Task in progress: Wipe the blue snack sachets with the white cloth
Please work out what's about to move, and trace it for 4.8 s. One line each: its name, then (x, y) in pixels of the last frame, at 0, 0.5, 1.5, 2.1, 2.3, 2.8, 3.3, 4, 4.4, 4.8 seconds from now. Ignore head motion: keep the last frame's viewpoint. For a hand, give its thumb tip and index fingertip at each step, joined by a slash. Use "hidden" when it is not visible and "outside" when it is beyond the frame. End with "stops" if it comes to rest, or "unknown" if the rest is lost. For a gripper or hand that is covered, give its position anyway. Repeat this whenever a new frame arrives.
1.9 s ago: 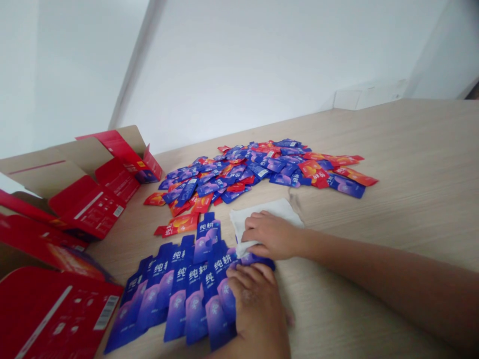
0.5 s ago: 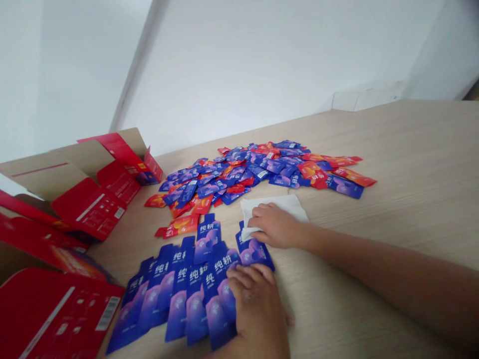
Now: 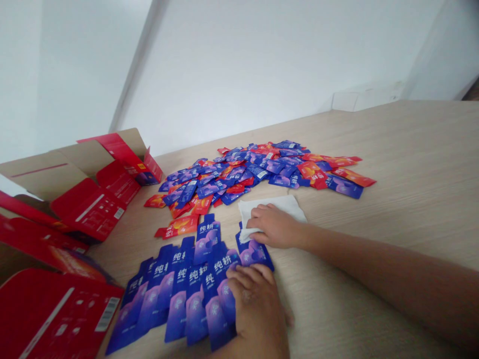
left hand: (268, 300)/(250, 269) (262, 286)/(249, 271) (265, 296)/(250, 270) (270, 302)/(251, 269) (269, 294)/(250, 271) (268, 300)/(250, 270) (268, 297)/(250, 270) (270, 303)/(250, 270) (272, 302)/(251, 270) (273, 306)/(251, 269)
right hand: (252, 239)/(252, 233) (252, 241)/(251, 235) (250, 246)/(249, 239) (252, 243)/(251, 237) (252, 246)/(251, 240) (252, 242)/(251, 235) (252, 240)/(251, 233) (251, 252)/(248, 244) (252, 240)/(252, 234) (251, 241)/(251, 235)

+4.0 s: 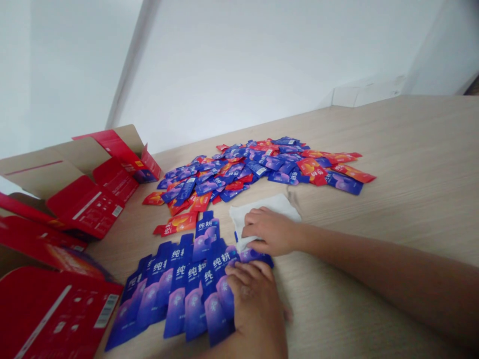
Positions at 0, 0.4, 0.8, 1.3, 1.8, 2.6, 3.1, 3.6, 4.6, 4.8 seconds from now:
white cloth: (264, 217) (269, 211) (268, 212) (267, 214) (266, 214) (263, 218) (269, 213) (272, 211) (268, 213) (270, 210)
left hand: (269, 299)/(249, 267) (270, 298)/(249, 266) (272, 302)/(250, 266) (268, 296)/(249, 266) (270, 301)/(249, 267) (269, 288)/(249, 266) (273, 299)/(250, 266) (271, 291)/(249, 267) (271, 300)/(249, 267) (274, 296)/(251, 266)
right hand: (250, 249)/(247, 241) (250, 237)/(250, 231) (250, 238)/(250, 232) (249, 242)/(248, 235) (249, 242)/(249, 234) (250, 251)/(247, 244) (250, 238)/(251, 231) (251, 231)/(250, 224) (248, 238)/(248, 229) (251, 231)/(247, 223)

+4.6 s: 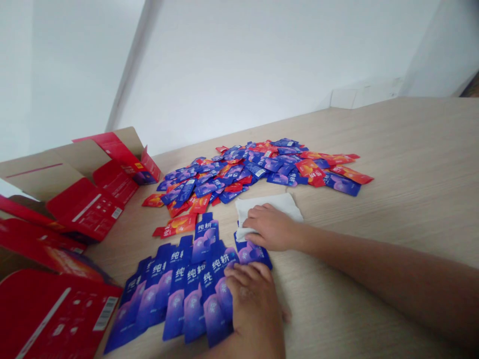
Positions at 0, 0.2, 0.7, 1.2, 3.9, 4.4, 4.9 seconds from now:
left hand: (270, 301)/(248, 268) (273, 297)/(250, 267) (266, 291)/(249, 267) (267, 291)/(248, 267) unknown

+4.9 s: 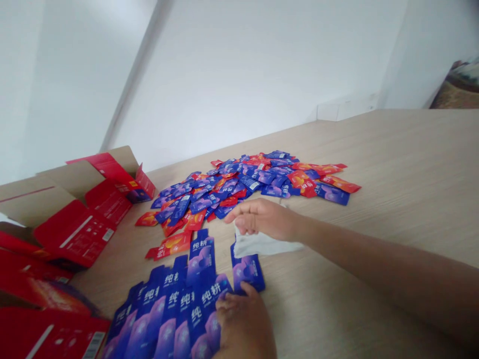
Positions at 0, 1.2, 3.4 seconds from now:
white cloth: (266, 234) (257, 238) (253, 227)
right hand: (236, 226)/(227, 226) (243, 263)/(241, 256) (224, 287)/(216, 307)

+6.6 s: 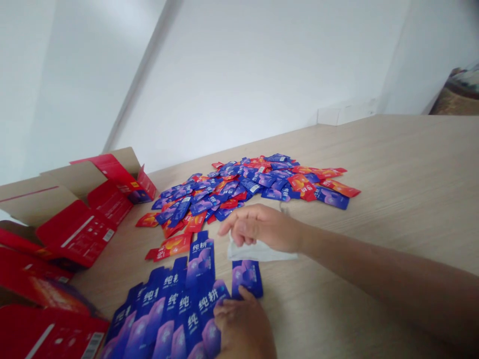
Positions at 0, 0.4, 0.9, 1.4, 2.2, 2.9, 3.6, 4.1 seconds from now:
white cloth: (261, 239) (259, 236) (258, 235) (255, 240) (255, 241) (253, 246) (257, 238) (257, 237)
right hand: (234, 232)/(225, 243) (244, 263)/(241, 243) (246, 256)/(241, 250) (245, 262)/(239, 255) (247, 263)/(239, 255) (248, 269)/(240, 263) (247, 260)/(240, 253) (249, 260)/(241, 252)

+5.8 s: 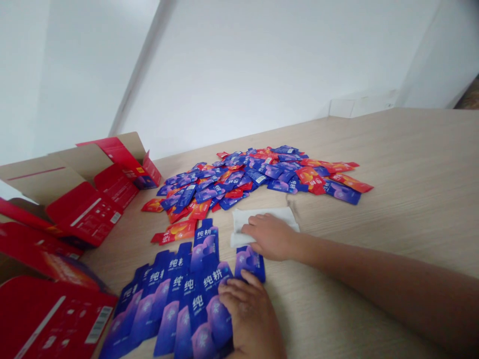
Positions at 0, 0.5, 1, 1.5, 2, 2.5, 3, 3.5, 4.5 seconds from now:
white cloth: (265, 227) (263, 238) (260, 237) (263, 233) stops

